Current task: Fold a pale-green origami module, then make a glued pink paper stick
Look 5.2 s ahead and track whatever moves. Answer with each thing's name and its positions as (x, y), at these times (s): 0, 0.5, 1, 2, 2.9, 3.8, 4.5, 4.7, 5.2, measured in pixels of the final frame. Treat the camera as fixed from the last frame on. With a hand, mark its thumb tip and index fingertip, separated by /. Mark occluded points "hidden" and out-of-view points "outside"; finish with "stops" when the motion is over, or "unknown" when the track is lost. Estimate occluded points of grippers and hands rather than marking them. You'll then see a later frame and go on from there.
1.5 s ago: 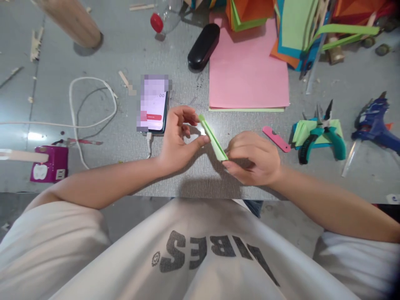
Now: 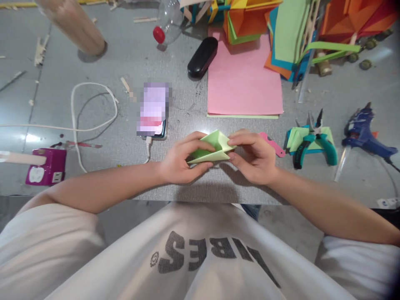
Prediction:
small folded pale-green origami module: (211, 149) (210, 151) (206, 153) (205, 152) (219, 150) (291, 140) (297, 132) (303, 130) (311, 132)
teal-handled pliers: (316, 137) (316, 137) (316, 137) (316, 137) (316, 137) (318, 133) (361, 122) (364, 124) (356, 125)
left hand: (214, 167)/(215, 152) (212, 163)/(216, 154) (212, 159)/(214, 154) (212, 156)/(217, 152) (211, 144)/(210, 152) (290, 132)/(287, 136) (294, 131)/(294, 124) (305, 124)/(300, 119) (303, 129)/(317, 119)
right hand: (228, 157)/(228, 146) (226, 150)/(223, 153) (219, 156)/(216, 154) (222, 150)/(217, 154) (235, 136)/(240, 152) (312, 143)/(313, 137) (341, 131)/(337, 124) (344, 131)/(337, 124) (341, 130)/(335, 124)

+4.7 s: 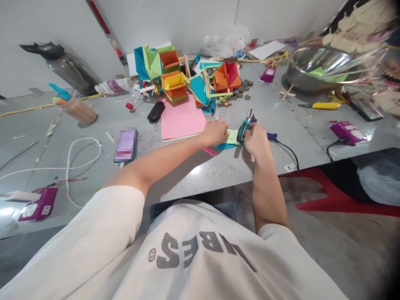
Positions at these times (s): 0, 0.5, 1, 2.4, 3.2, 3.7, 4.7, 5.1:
teal-handled pliers: (246, 125) (245, 126) (231, 132) stops
pink paper sheets: (182, 118) (182, 118) (182, 118) (178, 115) (178, 116) (178, 115) (177, 113) (179, 111)
left hand: (227, 133)/(226, 131) (226, 136)/(233, 128) (225, 136)/(227, 139) (161, 136)/(164, 123) (163, 130)/(157, 118) (166, 128)/(157, 118) (169, 124)/(161, 119) (170, 124)/(162, 118)
right hand: (246, 131)/(244, 128) (244, 131)/(243, 129) (238, 132)/(237, 133) (183, 135)/(183, 131) (189, 131)/(179, 119) (191, 119)/(189, 120) (191, 118)/(187, 116) (192, 118)/(188, 116)

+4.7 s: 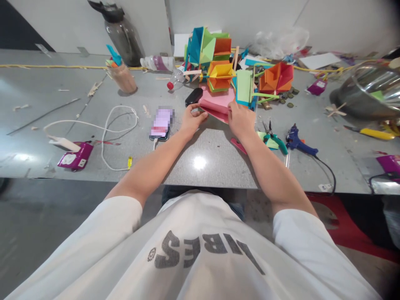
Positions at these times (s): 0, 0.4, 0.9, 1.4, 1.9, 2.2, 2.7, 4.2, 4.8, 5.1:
large pale-green paper sheet: hidden hidden (212, 114) (208, 118) (216, 133) (217, 145) (205, 167) (218, 149) (207, 150) (205, 147)
left hand: (208, 112)/(201, 105) (209, 113)/(201, 104) (210, 109)/(202, 104) (202, 112)/(202, 100) (202, 117)/(206, 120) (200, 118)/(207, 120) (209, 144)/(219, 140) (201, 171)/(209, 162) (206, 167)/(203, 156) (200, 152)/(203, 143)
right hand: (232, 111)/(226, 109) (233, 112)/(228, 109) (229, 112)/(227, 114) (217, 121)/(213, 120) (213, 141)/(213, 143) (208, 167)/(208, 171) (246, 185)/(248, 191) (250, 130)/(240, 135) (230, 150)/(228, 152) (219, 159)/(217, 162)

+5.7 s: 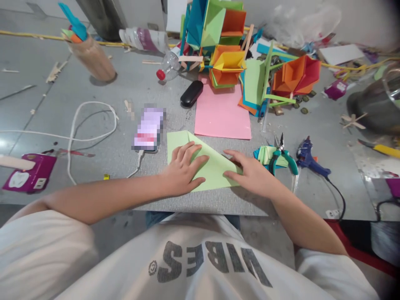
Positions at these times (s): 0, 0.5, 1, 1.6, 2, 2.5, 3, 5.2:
large pale-green paper sheet: (208, 164) (232, 139) (214, 163) (221, 169) (216, 166) (216, 169) (214, 151) (197, 138)
left hand: (205, 179)/(207, 159) (207, 202)/(205, 201) (201, 193)/(205, 144) (209, 182)/(205, 161) (207, 170)/(201, 170) (204, 163)/(199, 167) (200, 156)/(196, 173) unknown
right hand: (225, 172)/(222, 154) (224, 159)/(226, 148) (198, 184)/(201, 169) (224, 155)/(223, 148) (223, 153)/(227, 144) (216, 160)/(220, 152) (218, 154)/(227, 144) (211, 174)/(215, 146)

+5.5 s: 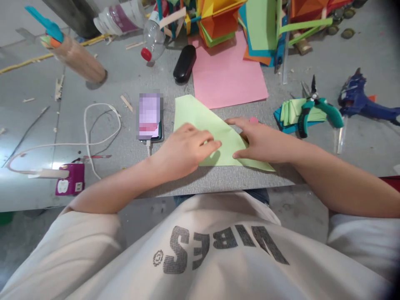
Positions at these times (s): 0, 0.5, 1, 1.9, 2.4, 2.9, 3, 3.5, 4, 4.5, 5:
large pale-green paper sheet: (211, 136) (215, 144) (220, 143) (211, 144) stops
left hand: (207, 149)/(218, 148) (220, 166)/(219, 155) (219, 168)/(218, 161) (216, 168)/(223, 158) (216, 166)/(228, 156) (216, 167)/(230, 157) (215, 167)/(230, 158) (214, 167)/(228, 158) (214, 167)/(227, 159) (215, 167)/(227, 159) (217, 169)/(230, 157)
right hand: (234, 157)/(222, 125) (234, 157)/(222, 127) (238, 158)/(225, 131) (251, 160)/(244, 141) (258, 160)/(243, 136) (267, 157)/(251, 139) (268, 156)/(253, 139) (268, 158)/(254, 137) (269, 159)/(259, 143) (270, 159)/(259, 142) (267, 155)/(253, 138)

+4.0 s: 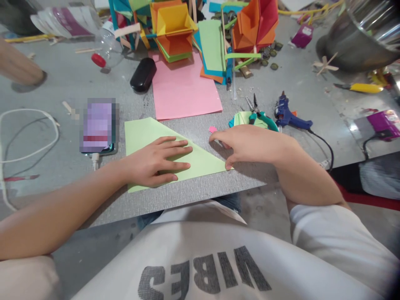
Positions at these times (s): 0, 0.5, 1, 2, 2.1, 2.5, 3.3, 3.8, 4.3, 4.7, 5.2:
large pale-green paper sheet: (171, 154) (172, 155) (174, 153) (176, 154) (175, 154) (177, 155) (175, 158) (175, 159) (176, 154) (177, 159) (182, 139)
left hand: (177, 178)/(189, 169) (177, 178)/(189, 169) (178, 180)/(192, 166) (178, 181)/(192, 167) (179, 181)/(191, 167) (180, 182)/(188, 146) (177, 177)/(171, 131) (178, 177)/(171, 130) unknown
right hand: (228, 165)/(218, 150) (229, 165)/(218, 150) (226, 161)/(213, 146) (204, 173)/(192, 156) (205, 173)/(192, 156) (205, 174)/(190, 154) (205, 179)/(184, 156) (191, 163)/(177, 149) (255, 184)/(232, 181) (227, 169)/(220, 158) (211, 163)/(210, 160)

